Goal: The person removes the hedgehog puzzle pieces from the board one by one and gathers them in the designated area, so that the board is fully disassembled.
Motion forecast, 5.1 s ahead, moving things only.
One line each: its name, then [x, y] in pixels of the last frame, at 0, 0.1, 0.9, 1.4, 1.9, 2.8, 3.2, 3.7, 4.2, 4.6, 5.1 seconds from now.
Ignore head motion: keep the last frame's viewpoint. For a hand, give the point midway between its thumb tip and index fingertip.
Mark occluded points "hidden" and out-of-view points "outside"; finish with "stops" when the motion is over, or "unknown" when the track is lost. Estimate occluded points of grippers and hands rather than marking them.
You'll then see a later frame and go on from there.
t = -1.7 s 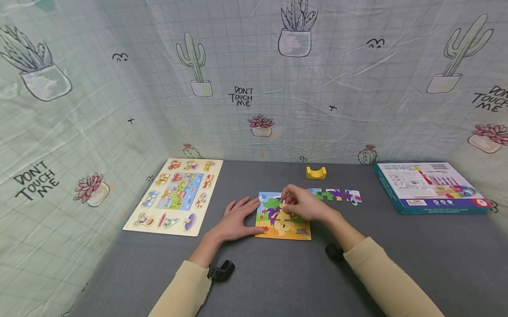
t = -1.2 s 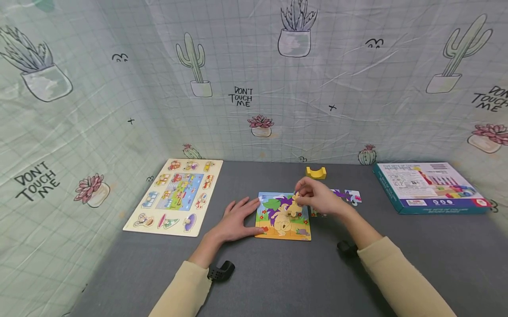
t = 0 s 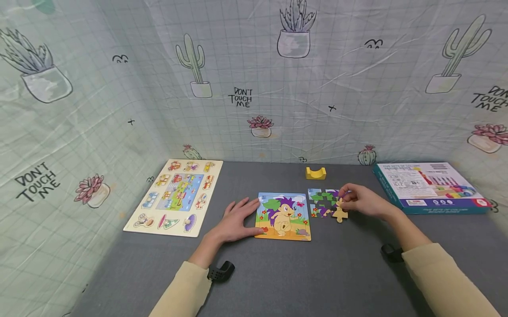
right hand: [338, 202] [338, 203] [337, 210] [338, 213] [336, 213] [325, 203] [304, 203] [291, 212] stops

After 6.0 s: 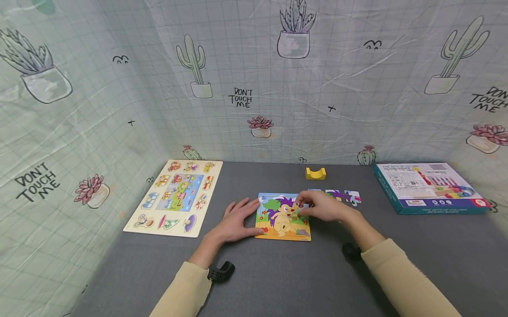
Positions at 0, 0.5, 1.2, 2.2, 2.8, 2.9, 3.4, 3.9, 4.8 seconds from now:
hedgehog snout and red flower puzzle piece: [298, 210] [325, 202] [359, 212] stops
right hand: [297, 211] [325, 204] [357, 210] [354, 211] [351, 205] [348, 204] [315, 202] [279, 214] [265, 225]

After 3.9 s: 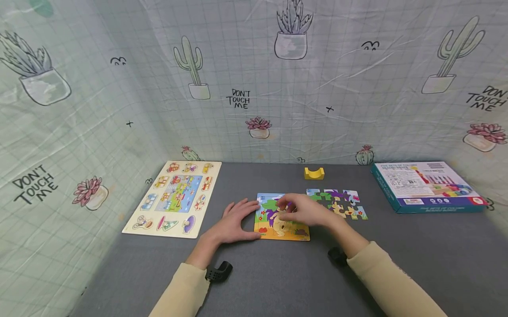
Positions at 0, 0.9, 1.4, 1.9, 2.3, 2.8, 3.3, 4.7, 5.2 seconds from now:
corner puzzle piece with red apples: [264, 229] [263, 229] [264, 227] [266, 224] [287, 216] [316, 223] [321, 228] stops
right hand: [277, 214] [264, 225] [264, 220] [267, 215] [290, 208] [317, 214] [320, 220] [317, 230] [312, 223]

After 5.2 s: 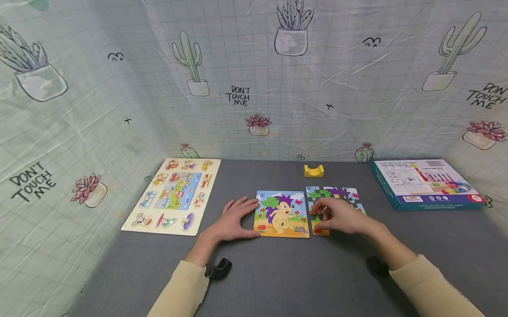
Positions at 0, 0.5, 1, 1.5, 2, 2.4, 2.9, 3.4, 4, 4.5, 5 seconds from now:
orange hedgehog feet puzzle piece: [281, 229] [281, 229] [281, 229] [281, 228] [281, 224] [288, 219] [326, 221] [341, 229] stops
right hand: [312, 221] [290, 221] [283, 226] [283, 226] [285, 222] [294, 215] [331, 215] [344, 222] [344, 223] [343, 228] [330, 218]

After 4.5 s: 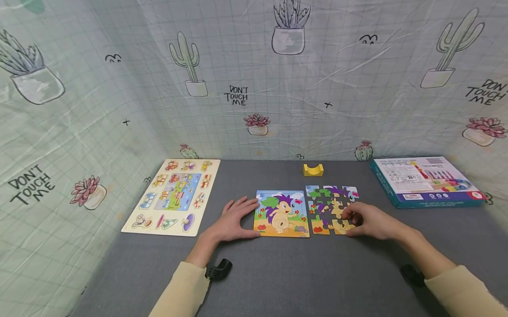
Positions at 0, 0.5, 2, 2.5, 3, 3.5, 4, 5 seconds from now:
corner puzzle piece with gray stone: [299, 228] [299, 228] [298, 225] [297, 221] [331, 225] [365, 227] [364, 226] hidden
right hand: [343, 227] [330, 217] [294, 219] [296, 217] [328, 215] [361, 216] [361, 218] unknown

